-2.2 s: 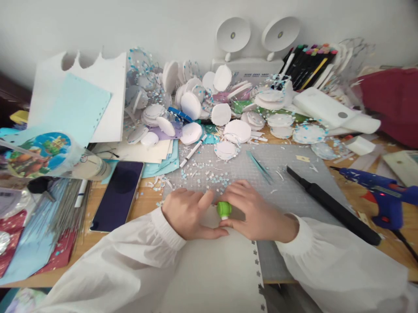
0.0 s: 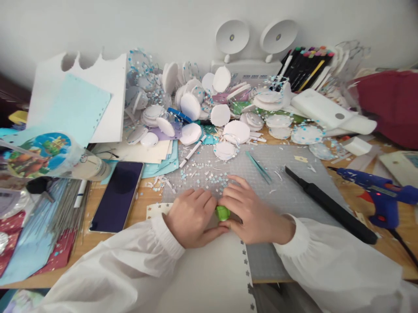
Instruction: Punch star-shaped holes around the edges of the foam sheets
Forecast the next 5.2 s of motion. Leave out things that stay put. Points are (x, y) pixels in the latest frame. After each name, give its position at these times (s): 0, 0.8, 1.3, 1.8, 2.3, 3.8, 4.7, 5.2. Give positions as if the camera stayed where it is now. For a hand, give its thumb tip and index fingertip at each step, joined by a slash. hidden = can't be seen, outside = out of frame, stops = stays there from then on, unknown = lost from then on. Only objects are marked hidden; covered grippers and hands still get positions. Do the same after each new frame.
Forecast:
green craft punch: (223, 213) (230, 207) (227, 207) (227, 208) (233, 198) (247, 171) stops
cream sheet with star-punched edges: (201, 265) (200, 263) (200, 265) (202, 265) (203, 260) (202, 259) (218, 252) (238, 301)
left hand: (232, 229)/(212, 212) (230, 232)/(212, 206) (231, 230)/(212, 206) (241, 226)/(218, 207) (238, 229)/(222, 193) (220, 207)/(224, 205) (185, 190)/(186, 184) (187, 221)/(187, 202)
right hand: (223, 216)/(223, 215) (226, 217)/(223, 207) (225, 214)/(223, 208) (230, 211)/(235, 214) (227, 209)/(230, 200) (239, 175)/(241, 170) (295, 222)/(285, 209) (269, 227)/(267, 232)

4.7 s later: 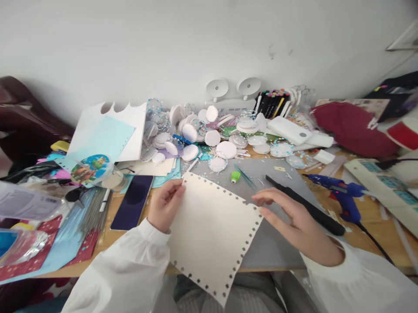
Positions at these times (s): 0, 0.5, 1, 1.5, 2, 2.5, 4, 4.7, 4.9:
cream sheet with star-punched edges: (209, 233) (225, 271) (229, 267) (227, 264) (226, 264) (223, 266) (212, 253) stops
left hand: (186, 188)/(187, 186) (187, 214)/(187, 199) (210, 214)/(212, 219) (208, 224)/(213, 216) (201, 228)/(210, 218) (199, 241)/(203, 222) (241, 249)/(231, 217) (245, 250)/(236, 217) (240, 249)/(232, 216)
right hand: (261, 208)/(255, 200) (248, 218)/(248, 223) (246, 217)/(239, 210) (229, 221)/(222, 218) (231, 220)/(221, 218) (235, 228)/(220, 219) (249, 224)/(237, 215) (249, 228)/(234, 218) (250, 230)/(237, 219)

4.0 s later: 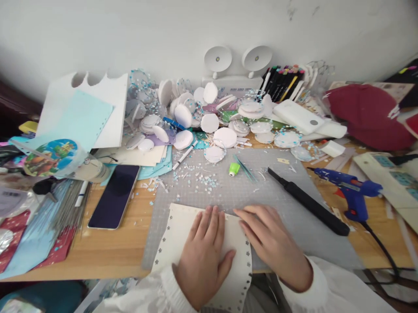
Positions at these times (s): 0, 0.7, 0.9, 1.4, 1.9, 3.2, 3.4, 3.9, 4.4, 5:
cream sheet with star-punched edges: (204, 256) (202, 257) (202, 258) (206, 262) (203, 264) stops
left hand: (236, 251)/(227, 215) (240, 252)/(232, 215) (235, 252)/(227, 215) (195, 243)/(185, 210) (175, 231)/(171, 208) (197, 172)/(194, 176) (191, 168)/(191, 171) (155, 190)/(156, 191) (164, 191)/(173, 189) (167, 194)/(176, 190)
right hand: (246, 224)/(234, 214) (246, 229)/(230, 217) (247, 231)/(233, 219) (248, 233)/(234, 220) (246, 247)/(235, 228) stops

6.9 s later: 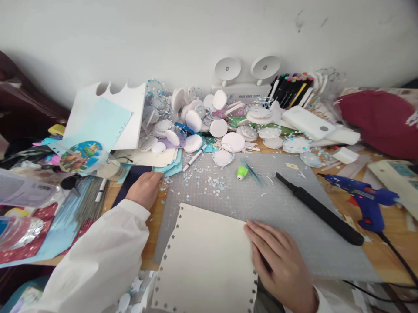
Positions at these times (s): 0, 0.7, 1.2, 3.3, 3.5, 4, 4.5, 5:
left hand: (159, 179)/(164, 177) (157, 173)/(165, 174) (160, 178)/(171, 175) (144, 213)/(150, 207) (157, 183)/(156, 186) unknown
right hand: (255, 245)/(243, 227) (256, 247)/(243, 228) (256, 246)/(243, 228) (256, 247)/(243, 229) (256, 246)/(243, 229) (256, 246)/(243, 228) (254, 243)/(242, 227) (235, 244)/(218, 224)

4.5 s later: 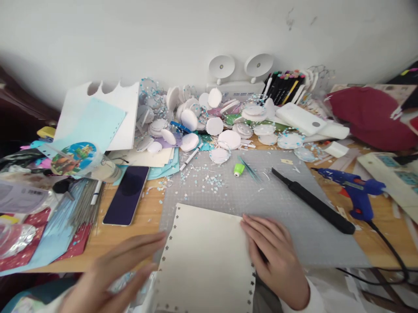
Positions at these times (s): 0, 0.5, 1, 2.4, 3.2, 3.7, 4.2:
black utility knife: (313, 201) (313, 201) (313, 201) (286, 230) (275, 214) stops
right hand: (252, 239)/(240, 224) (233, 240)/(217, 221) (249, 241)/(231, 223) (288, 241)/(267, 232) (280, 219)/(256, 219) (282, 221)/(259, 220) (273, 219)/(254, 218)

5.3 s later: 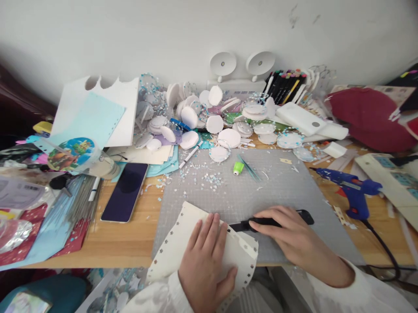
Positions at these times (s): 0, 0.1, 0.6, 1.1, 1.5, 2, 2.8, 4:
cream sheet with star-punched edges: (203, 256) (203, 257) (204, 257) (204, 258) (211, 266) (212, 261) stops
black utility knife: (272, 223) (270, 222) (265, 224) (257, 219) (265, 231) (255, 228) (246, 221) (245, 222)
left hand: (232, 264)/(229, 224) (230, 263)/(228, 223) (220, 255)/(226, 223) (218, 249)/(217, 216) (214, 253)/(223, 225) (208, 243)/(215, 217) (207, 242)/(209, 211) (206, 241)/(206, 209)
right hand: (271, 228)/(249, 225) (270, 229)/(250, 226) (265, 230)/(244, 227) (257, 222)/(236, 220) (265, 235)/(244, 234) (258, 234)/(235, 231) (247, 230)/(233, 212) (253, 231)/(237, 217)

